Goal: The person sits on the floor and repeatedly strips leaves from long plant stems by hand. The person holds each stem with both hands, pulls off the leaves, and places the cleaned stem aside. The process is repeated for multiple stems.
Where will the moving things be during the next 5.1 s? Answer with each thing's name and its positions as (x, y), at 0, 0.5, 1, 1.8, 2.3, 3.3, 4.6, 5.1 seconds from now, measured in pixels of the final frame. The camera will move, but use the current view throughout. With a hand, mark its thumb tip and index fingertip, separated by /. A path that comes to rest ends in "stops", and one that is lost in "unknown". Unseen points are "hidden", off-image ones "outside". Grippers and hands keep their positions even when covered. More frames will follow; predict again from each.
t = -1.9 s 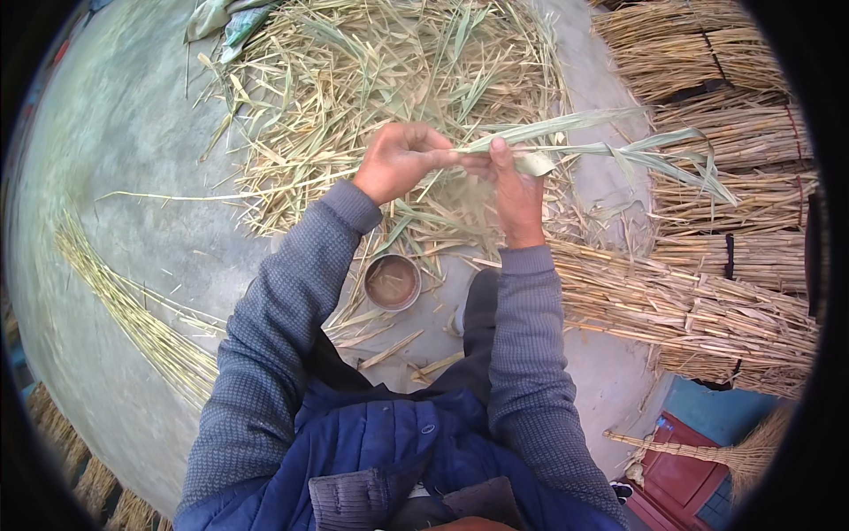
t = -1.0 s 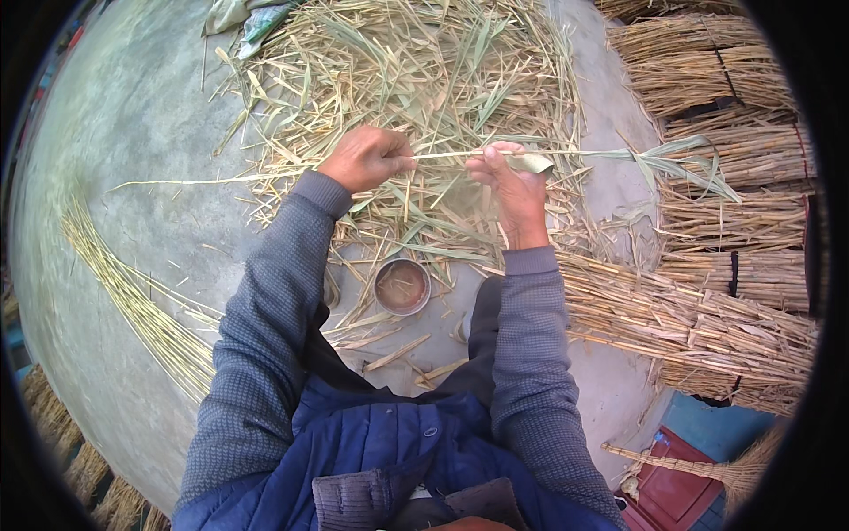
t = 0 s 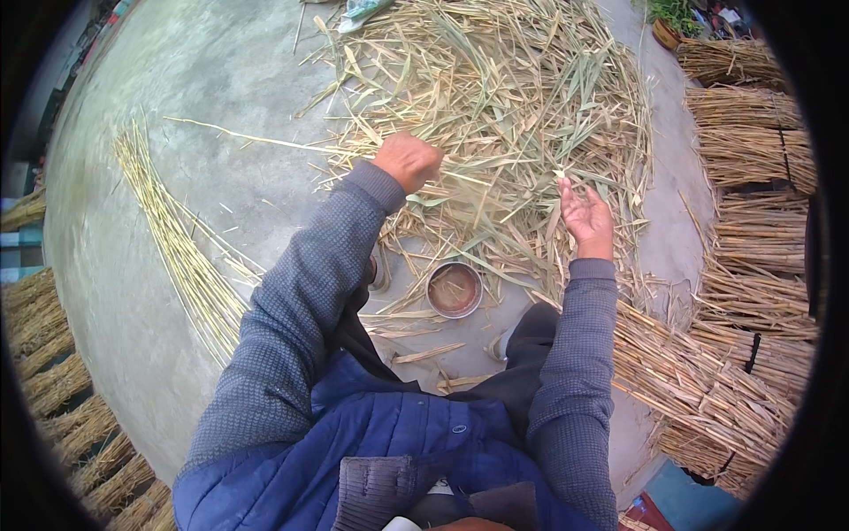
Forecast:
long thin reed stem: (365, 155) (223, 202) hidden hidden hidden hidden hidden hidden
long dry reed stem: hidden hidden hidden hidden hidden (718, 290) (655, 240) (638, 226)
left hand: (432, 176)/(423, 166) (291, 216)/(283, 212) (194, 330)/(195, 325) (444, 279)/(444, 277) (431, 303)/(425, 303) (513, 235)/(518, 213) (559, 198)/(555, 189) (485, 178)/(484, 165)
right hand: (588, 185)/(573, 184) (555, 206)/(564, 194) (610, 253)/(617, 249) (611, 323)/(610, 325) (645, 326)/(644, 328) (689, 263)/(684, 260) (591, 196)/(582, 199) (631, 210)/(620, 207)

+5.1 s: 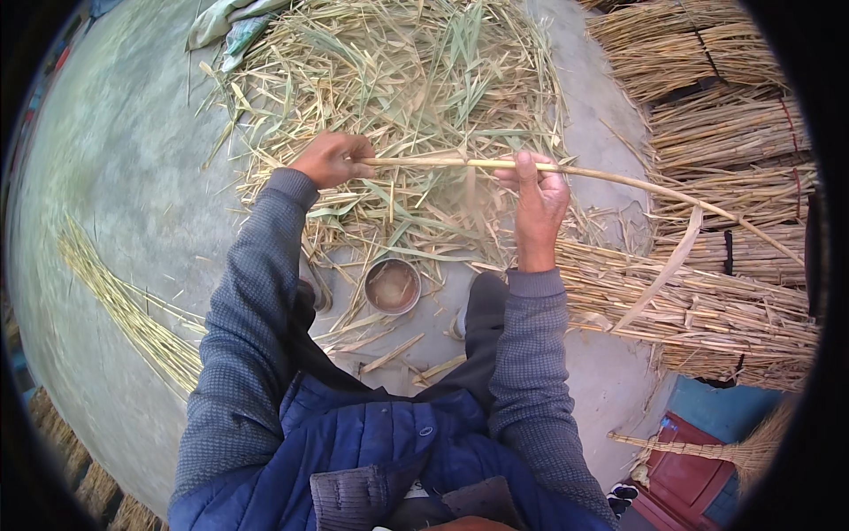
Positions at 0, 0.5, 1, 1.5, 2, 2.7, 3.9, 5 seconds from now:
long dry reed stem: (544, 167) (523, 167) (510, 169) (503, 158) (526, 166) (474, 153) (443, 153) (462, 161)
left hand: (372, 172)/(368, 159) (394, 153)/(392, 151) (333, 116)/(331, 118) (360, 152)/(361, 147) (410, 171)/(406, 151) (421, 169)/(417, 153) (380, 156)/(375, 138) (365, 136)/(353, 130)
right hand: (525, 154)/(516, 154) (522, 157)/(512, 156) (522, 160)/(514, 162) (513, 147)/(503, 153) (435, 153)/(433, 154) (484, 142)/(478, 145) (522, 142)/(511, 150) (537, 154)/(529, 150)

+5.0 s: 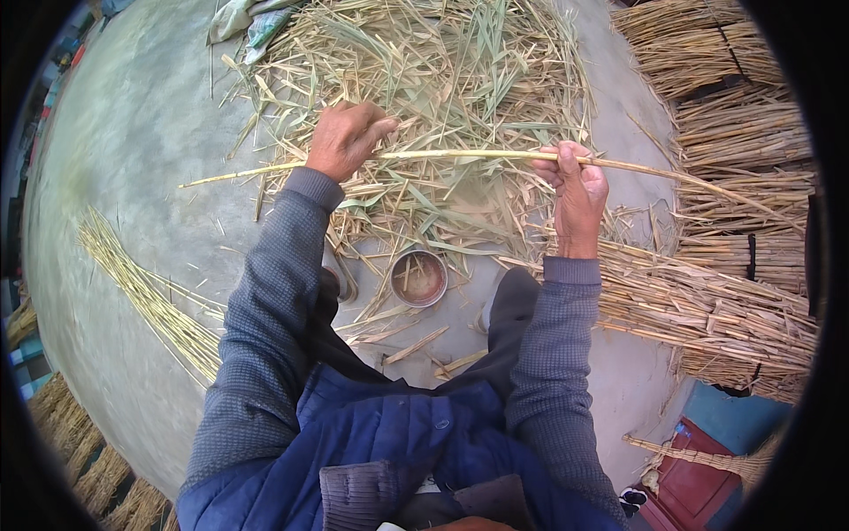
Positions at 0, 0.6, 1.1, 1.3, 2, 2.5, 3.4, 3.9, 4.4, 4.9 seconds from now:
long dry reed stem: (491, 154) (480, 148) (477, 147) (479, 144) (457, 194) (465, 206) (478, 156) (486, 145) (491, 151) (495, 138)
left hand: (393, 128)/(381, 122) (403, 145)/(398, 144) (398, 118)/(384, 108) (439, 151)/(428, 144) (391, 161)/(379, 160) (428, 213)/(429, 211) (388, 157)/(384, 151) (410, 171)/(405, 152) (414, 128)/(402, 127) (433, 148)/(428, 143)
right hand: (567, 149)/(559, 145) (564, 150)/(561, 141) (513, 143)/(511, 139) (485, 142)/(483, 138) (568, 144)/(565, 143) (570, 172)/(569, 171) (546, 171)/(539, 170) (508, 134)/(503, 132) (536, 142)/(529, 140) (554, 134)/(546, 133)

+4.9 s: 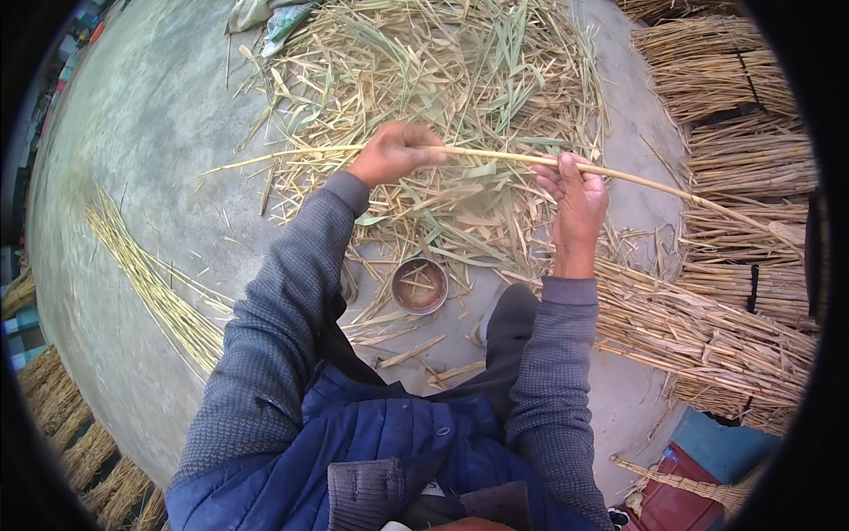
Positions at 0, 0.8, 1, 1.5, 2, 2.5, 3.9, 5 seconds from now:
left hand: (443, 160)/(438, 153) (396, 132)/(383, 120) (411, 136)/(399, 133) (386, 98)/(379, 102) (339, 78)/(337, 81) (458, 154)/(449, 146) (398, 92)/(394, 95) (468, 160)/(462, 137)
right hand: (566, 155)/(559, 153) (586, 165)/(581, 161) (580, 164)/(576, 160) (566, 154)/(559, 152) (568, 152)/(561, 152) (516, 144)/(510, 147) (572, 164)/(563, 165) (506, 157)/(504, 147)

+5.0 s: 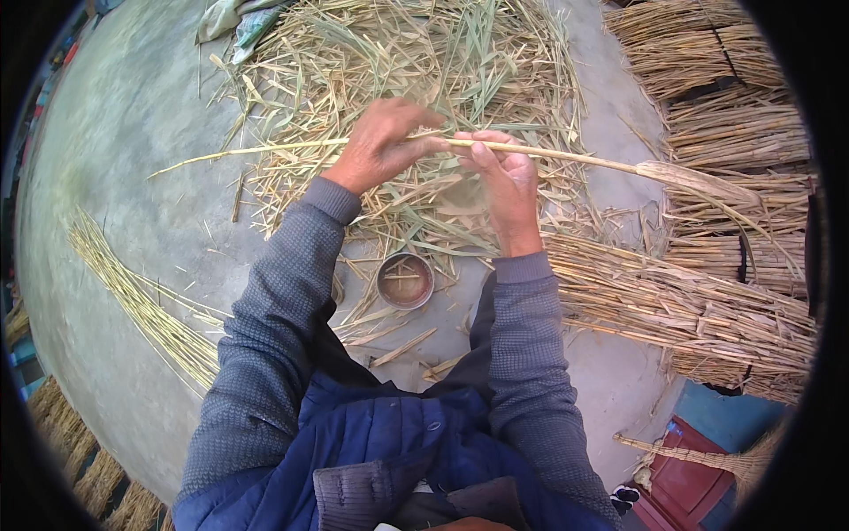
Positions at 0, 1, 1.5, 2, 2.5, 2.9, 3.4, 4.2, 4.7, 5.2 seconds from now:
long dry reed stem: (464, 142) (424, 142) (441, 140) (439, 150) (436, 140) (433, 142) (430, 145) (441, 155) (433, 148) (412, 136)
left hand: (442, 149)/(434, 127) (448, 147)/(442, 144) (408, 145)/(402, 141) (357, 109)/(349, 96) (409, 146)/(398, 140) (444, 152)/(434, 139) (414, 98)/(410, 98) (426, 159)/(420, 153) (422, 132)/(411, 119) (411, 144)/(399, 135)
right hand: (481, 144)/(478, 134) (508, 146)/(498, 141) (540, 144)/(531, 141) (545, 149)/(535, 150) (541, 144)/(536, 139) (521, 145)/(518, 138) (534, 149)/(531, 148) (549, 159)/(546, 159) (528, 149)/(525, 147) (542, 146)/(534, 144)

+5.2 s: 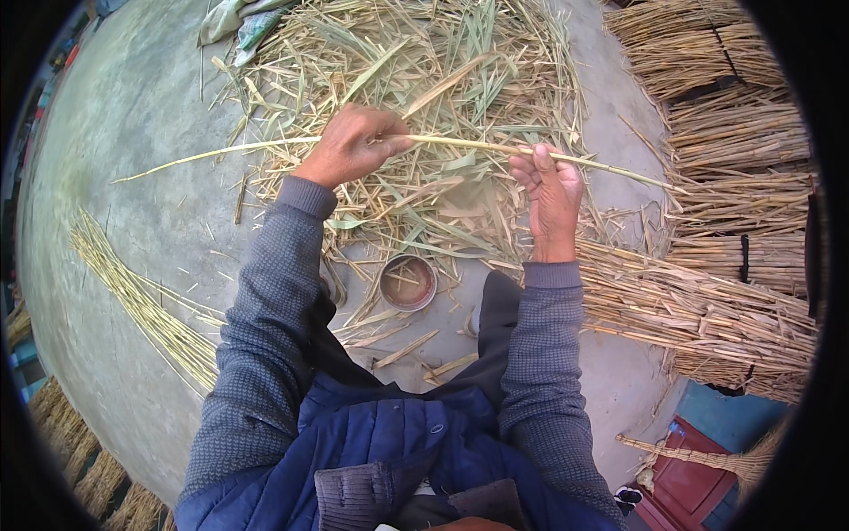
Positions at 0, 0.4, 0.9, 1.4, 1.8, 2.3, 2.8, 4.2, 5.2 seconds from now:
long dry reed stem: (414, 138) (413, 133) (405, 144) (386, 155) (382, 155) (381, 147) (386, 151) (372, 137) (354, 155)
left hand: (413, 146)/(401, 137) (450, 145)/(444, 135) (445, 146)/(431, 130) (394, 161)/(384, 155) (453, 165)/(447, 152) (364, 79)/(365, 82) (413, 157)/(406, 141) (450, 155)/(445, 146) (458, 162)/(451, 150)
right hand: (542, 147)/(535, 145) (536, 146)/(523, 149) (517, 150)/(514, 148) (556, 150)/(547, 151) (541, 142)/(526, 146) (544, 147)/(530, 150) (550, 146)/(536, 154) (540, 153)/(525, 149) (541, 151)/(520, 155)

